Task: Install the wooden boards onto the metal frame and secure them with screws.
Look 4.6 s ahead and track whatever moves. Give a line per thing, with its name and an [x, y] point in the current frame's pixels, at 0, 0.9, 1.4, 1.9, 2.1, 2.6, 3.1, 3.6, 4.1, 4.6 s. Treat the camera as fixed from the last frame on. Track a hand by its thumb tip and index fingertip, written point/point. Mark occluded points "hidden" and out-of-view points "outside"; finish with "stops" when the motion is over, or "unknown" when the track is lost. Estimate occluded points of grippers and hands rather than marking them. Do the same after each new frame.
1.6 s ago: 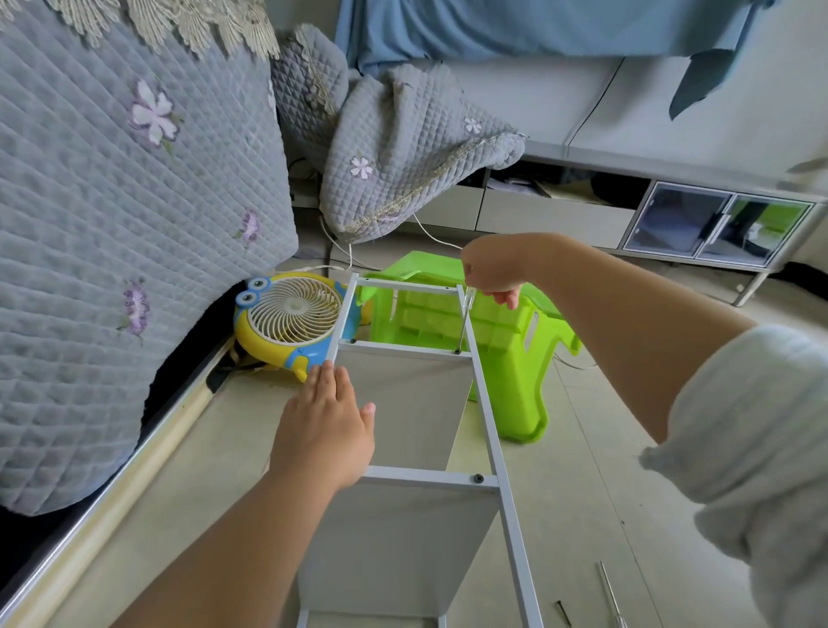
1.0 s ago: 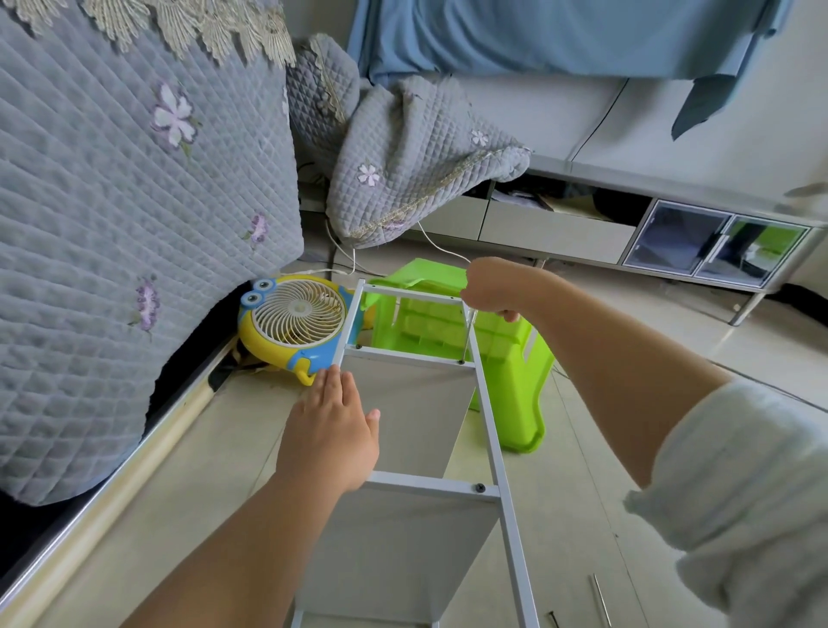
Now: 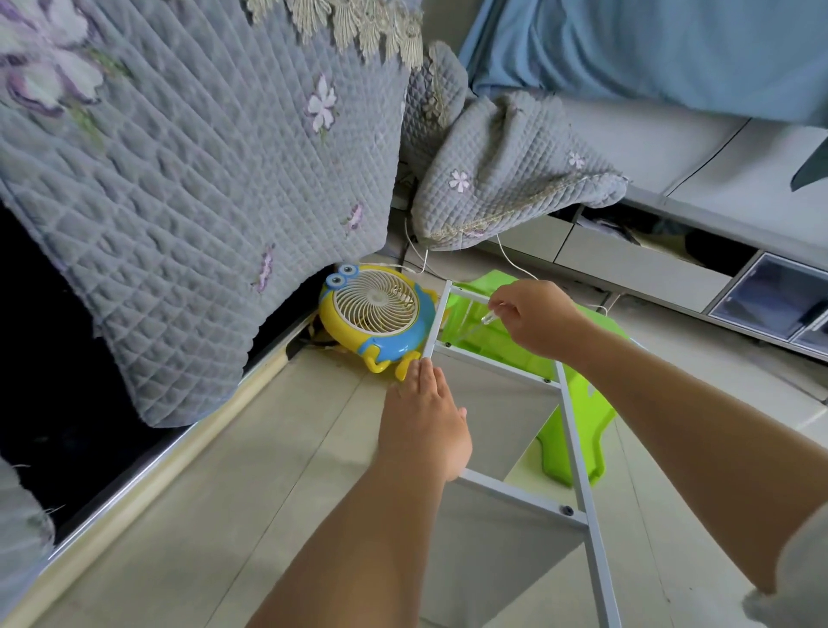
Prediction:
clear-handled screwdriver: [490, 317] [468, 308] [473, 312] [496, 318] [631, 366] outside outside stops
small black screw: outside outside outside outside outside outside outside outside outside [591, 531]
left hand: [456, 396]/[429, 351] [455, 396]/[430, 350] [456, 397]/[430, 352] [455, 397]/[431, 354] [462, 388]/[441, 359] [644, 540]/[618, 460] [628, 553]/[622, 471] [655, 548]/[643, 479] outside/[571, 598] outside
right hand: [502, 300]/[492, 304] [473, 271]/[484, 289] [467, 272]/[489, 288] [505, 281]/[516, 313] [633, 364]/[618, 384] outside outside outside outside [621, 525]/[602, 487]

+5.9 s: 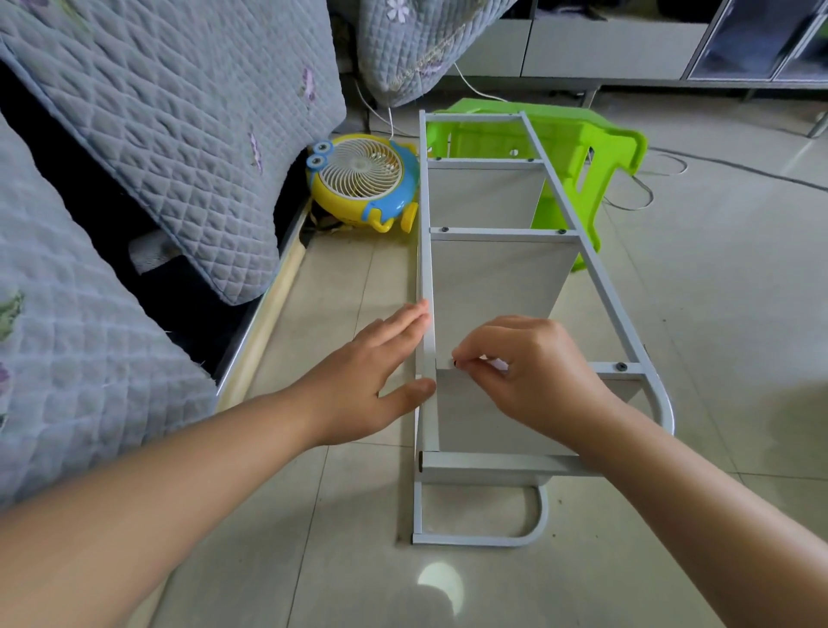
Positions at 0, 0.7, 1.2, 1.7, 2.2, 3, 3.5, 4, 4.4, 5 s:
clear-handled screwdriver: [682, 360] [682, 360] [652, 430] [659, 493] [638, 452] [562, 307] [544, 308] [535, 307] [528, 309] [509, 319]
left hand: [436, 382]/[438, 295] [597, 340]/[587, 283] [585, 371]/[578, 337] [607, 376]/[596, 325] [595, 378]/[579, 327] [444, 364]/[438, 301] [438, 365]/[439, 303] [442, 362]/[440, 303] [434, 363]/[440, 301] [436, 376]/[433, 298]
right hand: [466, 357]/[459, 365] [670, 431]/[665, 424] [620, 469]/[616, 454] [630, 481]/[622, 469] [636, 413]/[631, 406] [572, 260]/[541, 240] [547, 267]/[535, 242] [532, 264]/[523, 241] [532, 269]/[507, 243] [508, 281]/[482, 284]

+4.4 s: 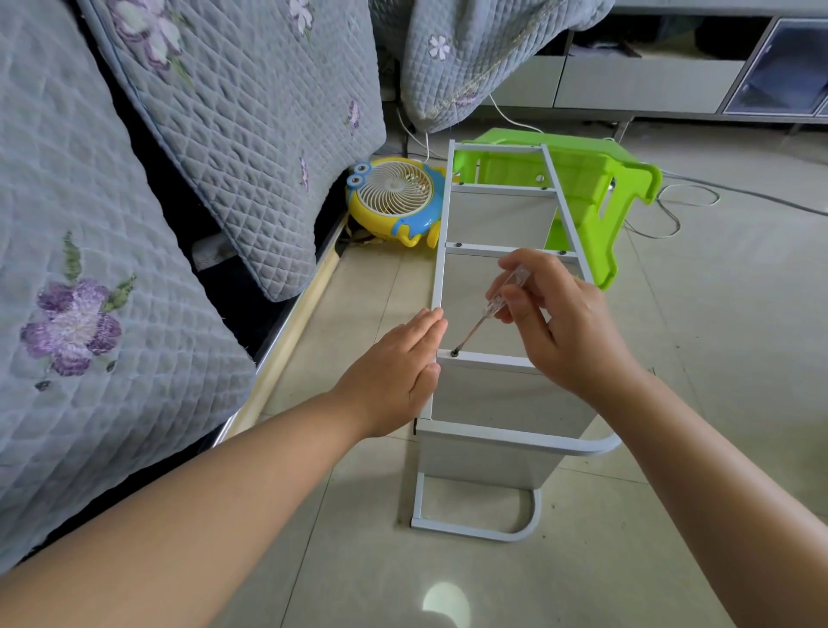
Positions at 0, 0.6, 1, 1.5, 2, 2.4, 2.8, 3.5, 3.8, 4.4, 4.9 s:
clear-handled screwdriver: [493, 307] [477, 313] [474, 310] [466, 313] [474, 315] [473, 318] [482, 309] [493, 310] [655, 259] [641, 495] [645, 522]
left hand: [433, 354]/[445, 306] [432, 363]/[440, 303] [433, 363]/[433, 301] [435, 366]/[430, 309] [446, 359]/[429, 307] [433, 365]/[431, 305] [431, 368]/[426, 307] [431, 361]/[437, 298] [495, 345]/[484, 295] [571, 375]/[560, 331] [573, 382]/[561, 328]
right hand: [509, 280]/[494, 259] [488, 288]/[471, 290] [452, 261]/[517, 272] [459, 272]/[478, 272] [471, 291]/[477, 293] [473, 301]/[476, 300] [501, 288]/[498, 297] [499, 290]/[510, 297] [681, 257]/[652, 249] [680, 527]/[661, 511] [673, 559]/[659, 553]

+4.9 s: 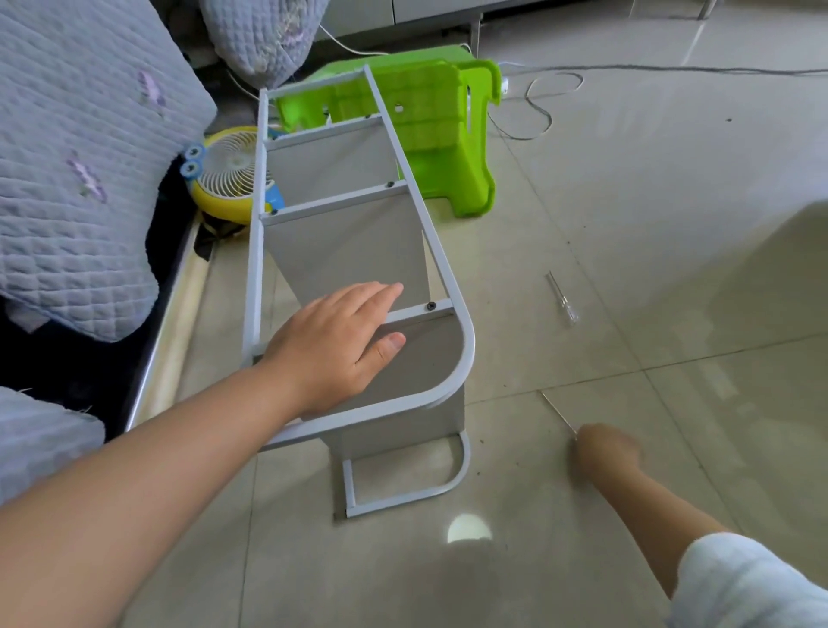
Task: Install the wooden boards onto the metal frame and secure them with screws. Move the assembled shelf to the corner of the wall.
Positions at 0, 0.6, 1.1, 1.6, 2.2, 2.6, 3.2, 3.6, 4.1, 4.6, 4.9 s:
white metal shelf with boards: [349, 256] [349, 256] [349, 256] [349, 256] [349, 256] [397, 267] [397, 87] hidden outside outside outside
left hand: [400, 336]/[403, 272] [348, 334]/[345, 315] [286, 349]/[291, 305] [375, 496]/[355, 512] [363, 488]/[359, 502] [343, 482]/[342, 486] [188, 376]/[145, 396] outside outside outside outside
right hand: [595, 447]/[586, 444] [580, 419]/[578, 416] [501, 304]/[490, 296] [432, 385]/[435, 354] [438, 363]/[479, 386] [460, 343]/[499, 365] outside/[781, 22] unknown

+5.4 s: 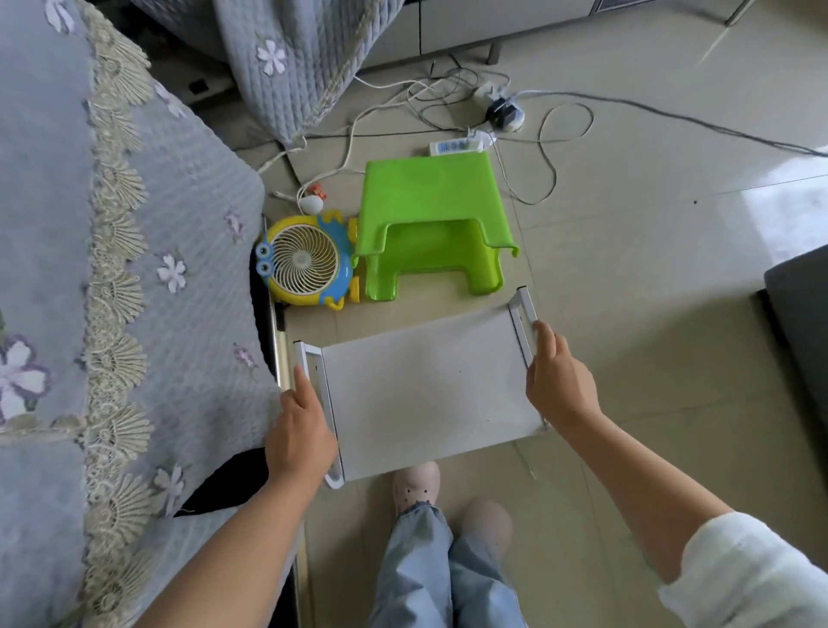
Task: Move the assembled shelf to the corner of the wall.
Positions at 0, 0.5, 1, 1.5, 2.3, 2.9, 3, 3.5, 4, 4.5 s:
white metal shelf with boards: [427, 391] [493, 376] outside outside outside outside outside outside outside outside
left hand: [311, 417]/[286, 361] [349, 365]/[339, 306] [525, 237]/[525, 174] [791, 50]/outside outside outside outside outside outside outside
right hand: [540, 358]/[538, 320] [599, 371]/[601, 334] [821, 287]/[822, 250] outside outside outside outside outside outside outside

